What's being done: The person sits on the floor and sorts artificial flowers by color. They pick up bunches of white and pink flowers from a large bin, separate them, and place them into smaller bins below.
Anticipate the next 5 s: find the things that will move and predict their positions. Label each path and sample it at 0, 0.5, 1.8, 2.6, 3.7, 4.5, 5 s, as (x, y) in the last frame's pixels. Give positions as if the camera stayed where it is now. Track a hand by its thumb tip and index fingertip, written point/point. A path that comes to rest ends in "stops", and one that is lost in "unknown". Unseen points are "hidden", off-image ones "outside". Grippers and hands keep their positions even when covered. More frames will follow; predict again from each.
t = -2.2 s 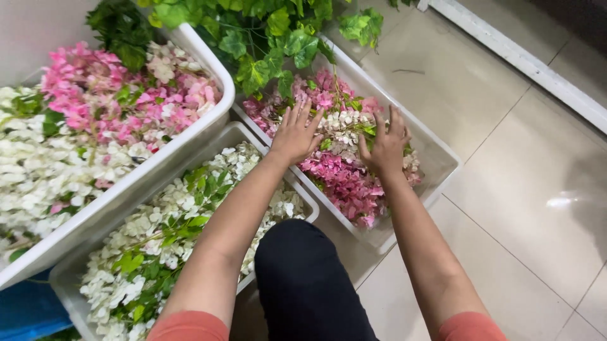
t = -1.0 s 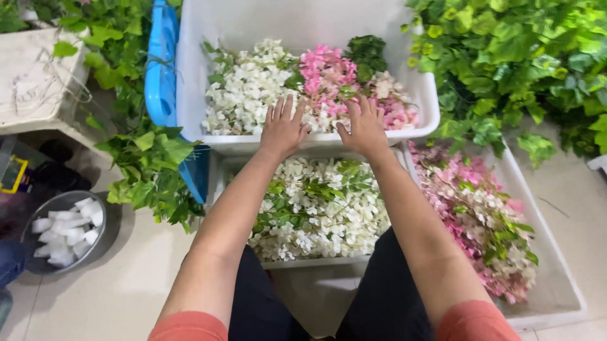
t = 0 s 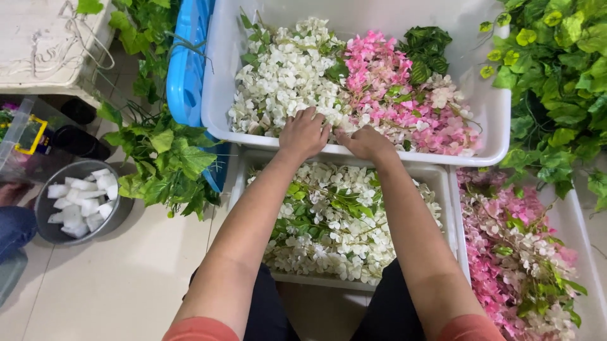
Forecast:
pink artificial flower spray: (372, 64) (372, 64) (372, 64) (366, 55) (380, 27) (367, 90) (366, 89)
left hand: (327, 124)/(321, 118) (326, 132)/(319, 124) (339, 117)/(335, 110) (342, 108)/(342, 107) (365, 118)/(362, 117) (363, 174)/(358, 173) (363, 179)/(358, 171)
right hand: (337, 137)/(351, 143) (333, 146)/(343, 148) (375, 123)/(381, 118) (353, 101)/(347, 102) (373, 98)/(368, 102) (371, 172)/(367, 172) (362, 190)/(353, 189)

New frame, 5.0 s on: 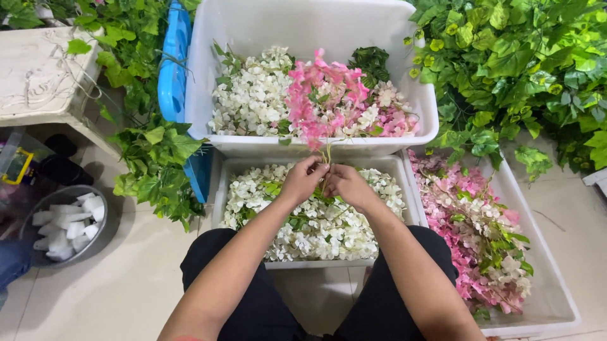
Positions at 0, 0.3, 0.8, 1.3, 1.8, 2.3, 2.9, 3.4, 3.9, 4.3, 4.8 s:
pink artificial flower spray: (322, 97) (319, 94) (350, 92) (360, 107) (338, 109) (317, 120) (345, 130) (345, 131) (347, 133) (333, 161) (324, 154)
left hand: (328, 166)/(325, 163) (320, 160)/(327, 156) (328, 169)/(334, 170) (324, 184)/(326, 185) (324, 160)/(310, 146) (333, 167)/(327, 169) (311, 158)/(316, 167) (312, 155)/(305, 137) (305, 149)/(307, 145) (257, 133)/(291, 140) (296, 145)/(297, 161)
right hand: (329, 176)/(322, 177) (320, 181)/(316, 186) (355, 146)/(356, 139) (388, 131)/(400, 125) (371, 138)/(373, 142) (341, 148)/(341, 154) (405, 132)/(399, 131) (392, 133)/(399, 113) (396, 131)/(422, 112) (374, 166)/(372, 164) (335, 167)/(343, 153)

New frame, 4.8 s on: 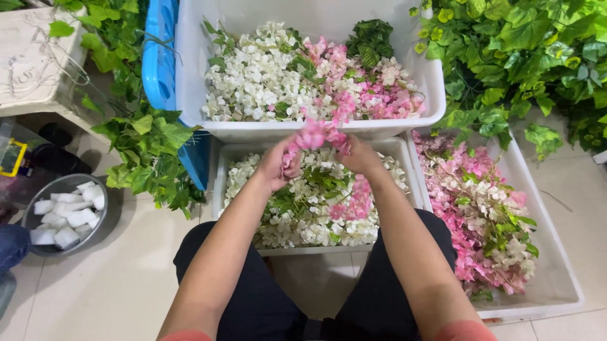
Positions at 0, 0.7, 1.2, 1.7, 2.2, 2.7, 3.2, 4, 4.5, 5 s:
pink artificial flower spray: (324, 142) (323, 165) (328, 132) (339, 118) (333, 170) (325, 181) (314, 181) (315, 175) (332, 159) (343, 149)
left hand: (294, 133)/(296, 150) (313, 155)/(312, 157) (291, 136)/(300, 140) (284, 124)/(287, 132) (328, 181)/(328, 180) (307, 148)/(314, 149) (311, 151)/(309, 161) (266, 115)/(280, 123) (301, 133)/(301, 127) (307, 137)/(308, 128)
right hand: (337, 155)/(345, 139) (329, 158)/(334, 154) (359, 138)/(359, 137) (405, 109)/(395, 111) (340, 135)/(337, 139) (316, 169)/(315, 175) (351, 126)/(348, 132) (322, 162)/(324, 176) (342, 134)/(336, 142) (351, 112)/(353, 128)

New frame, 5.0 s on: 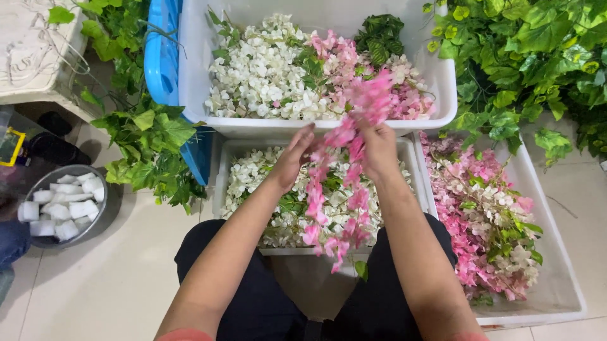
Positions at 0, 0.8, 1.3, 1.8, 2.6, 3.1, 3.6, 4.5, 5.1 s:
pink artificial flower spray: (349, 147) (351, 114) (314, 125) (325, 129) (371, 103) (340, 102) (384, 115) (355, 116) (345, 130)
left hand: (312, 134)/(313, 124) (331, 152)/(332, 153) (308, 134)/(312, 133) (297, 132)/(311, 132) (335, 163)/(336, 146) (317, 147)/(306, 143) (328, 152)/(322, 139) (292, 127)/(298, 132) (341, 170)/(328, 123)
right hand: (359, 109)/(360, 126) (374, 114)/(370, 118) (329, 155)/(327, 166) (322, 151)/(323, 162) (378, 112)/(369, 117) (348, 132)/(351, 112) (344, 145)/(349, 143) (360, 136)/(358, 136) (360, 125)/(356, 144)

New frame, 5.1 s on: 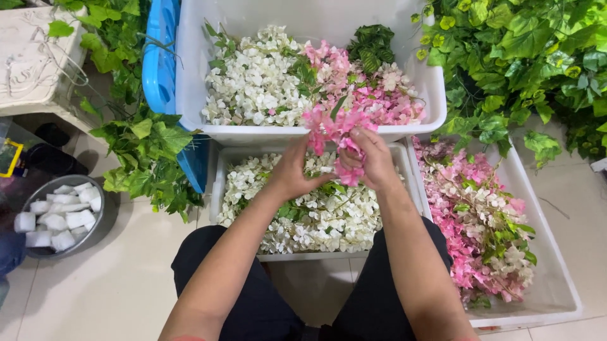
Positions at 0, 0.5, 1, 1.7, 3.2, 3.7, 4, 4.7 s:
pink artificial flower spray: (340, 135) (358, 134) (339, 133) (353, 143) (337, 163) (340, 158) (339, 156) (315, 67)
left hand: (336, 174)/(323, 128) (339, 170)/(334, 147) (323, 155)/(319, 145) (327, 173)/(327, 163) (309, 178)/(316, 152) (307, 156)/(306, 153) (306, 153)/(302, 152) (288, 140)/(291, 129)
right hand: (354, 130)/(350, 149) (399, 114)/(389, 113) (352, 128)/(347, 115) (327, 137)/(331, 133) (344, 168)/(338, 148) (356, 166)/(354, 152) (355, 165)/(355, 146) (292, 183)/(294, 184)

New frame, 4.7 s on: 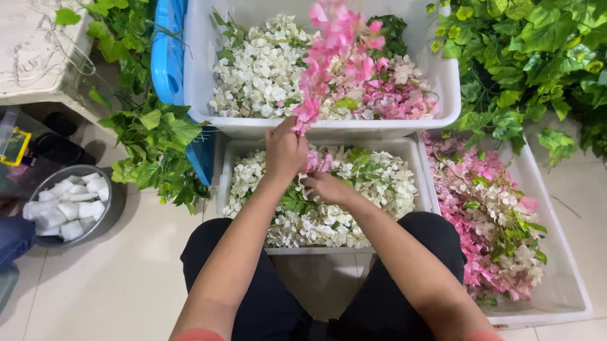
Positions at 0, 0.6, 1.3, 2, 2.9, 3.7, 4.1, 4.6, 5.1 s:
pink artificial flower spray: (332, 62) (359, 95) (363, 121) (343, 154) (361, 149) (518, 186) (512, 228) (487, 241) (459, 245)
left hand: (301, 135)/(304, 125) (334, 156)/(320, 135) (312, 160)/(319, 146) (313, 148)/(316, 146) (323, 138)/(331, 134) (493, 159)/(503, 156) (497, 201)/(506, 199) (465, 228)/(493, 216) (453, 223)/(464, 218)
right hand: (303, 180)/(304, 180) (332, 151)/(334, 126) (349, 153)/(342, 118) (351, 165)/(357, 137) (387, 153)/(384, 133) (536, 208)/(553, 196) (526, 250)/(545, 237) (488, 257)/(527, 240) (460, 255)/(483, 247)

